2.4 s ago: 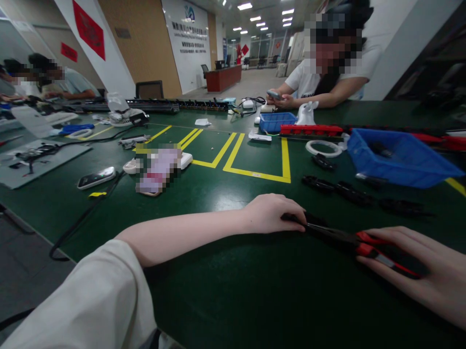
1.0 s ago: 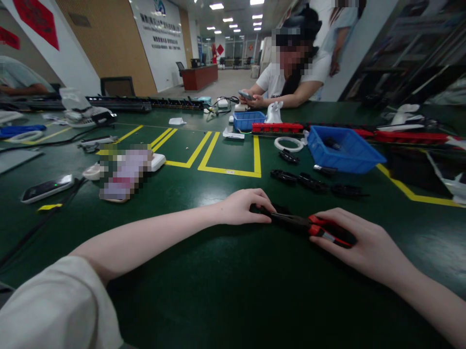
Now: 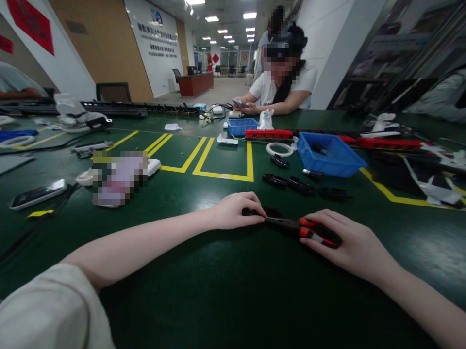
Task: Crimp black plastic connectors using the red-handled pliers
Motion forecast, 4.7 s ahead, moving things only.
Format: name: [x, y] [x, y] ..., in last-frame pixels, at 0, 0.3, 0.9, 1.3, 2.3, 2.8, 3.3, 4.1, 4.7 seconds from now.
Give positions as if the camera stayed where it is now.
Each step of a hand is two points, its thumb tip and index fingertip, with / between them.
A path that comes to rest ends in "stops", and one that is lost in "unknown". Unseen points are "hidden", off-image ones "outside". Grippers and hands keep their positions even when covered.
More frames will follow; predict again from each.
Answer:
red-handled pliers: [301, 228] [308, 216] [318, 219] stops
left hand: [263, 222]/[267, 219] [263, 220]/[266, 220] [258, 203]/[261, 203] [259, 219]/[264, 218] [262, 227]/[261, 213] [264, 227]/[261, 216] [262, 225]/[269, 220] [264, 226]/[268, 220] [262, 224]/[265, 220]
right hand: [306, 239]/[303, 221] [308, 226]/[310, 210] [233, 249]/[217, 229] [253, 230]/[241, 217] [270, 221]/[260, 217] [273, 220]/[265, 220] [281, 216]/[270, 218] [272, 217]/[265, 218] [271, 216]/[265, 218]

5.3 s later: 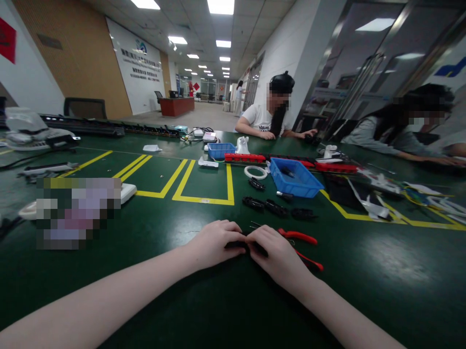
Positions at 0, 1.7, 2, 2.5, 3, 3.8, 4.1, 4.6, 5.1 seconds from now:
red-handled pliers: [291, 239] [290, 233] [295, 240] [291, 250] [289, 254] [286, 256] [291, 252] [288, 256] [287, 255]
right hand: [253, 243]/[246, 247] [293, 244]/[289, 223] [301, 248]/[297, 229] [295, 260]/[292, 236] [293, 264]/[290, 240] [292, 264]/[292, 241] [295, 260]/[294, 237] [292, 264]/[290, 243] [292, 265]/[290, 243]

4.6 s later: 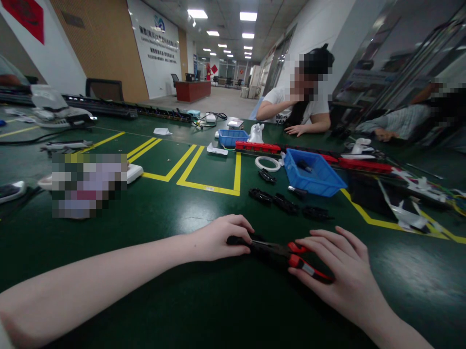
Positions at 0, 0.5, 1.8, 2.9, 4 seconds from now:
right hand: [295, 265]/[297, 243] [295, 266]/[297, 243] [293, 267]/[293, 243] [292, 269]/[289, 251] [299, 263]/[299, 237]

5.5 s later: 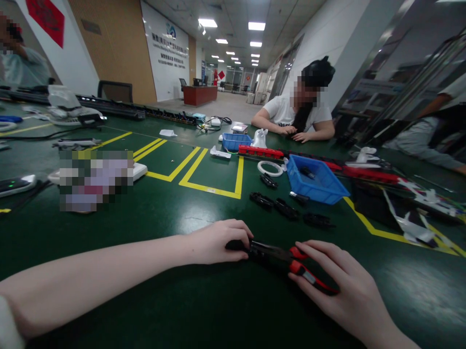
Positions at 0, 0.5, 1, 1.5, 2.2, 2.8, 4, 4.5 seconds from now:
right hand: [298, 272]/[297, 245] [298, 272]/[297, 245] [296, 270]/[296, 243] [293, 272]/[293, 247] [293, 273]/[292, 247] [295, 274]/[293, 251] [289, 274]/[286, 256] [288, 277]/[285, 256]

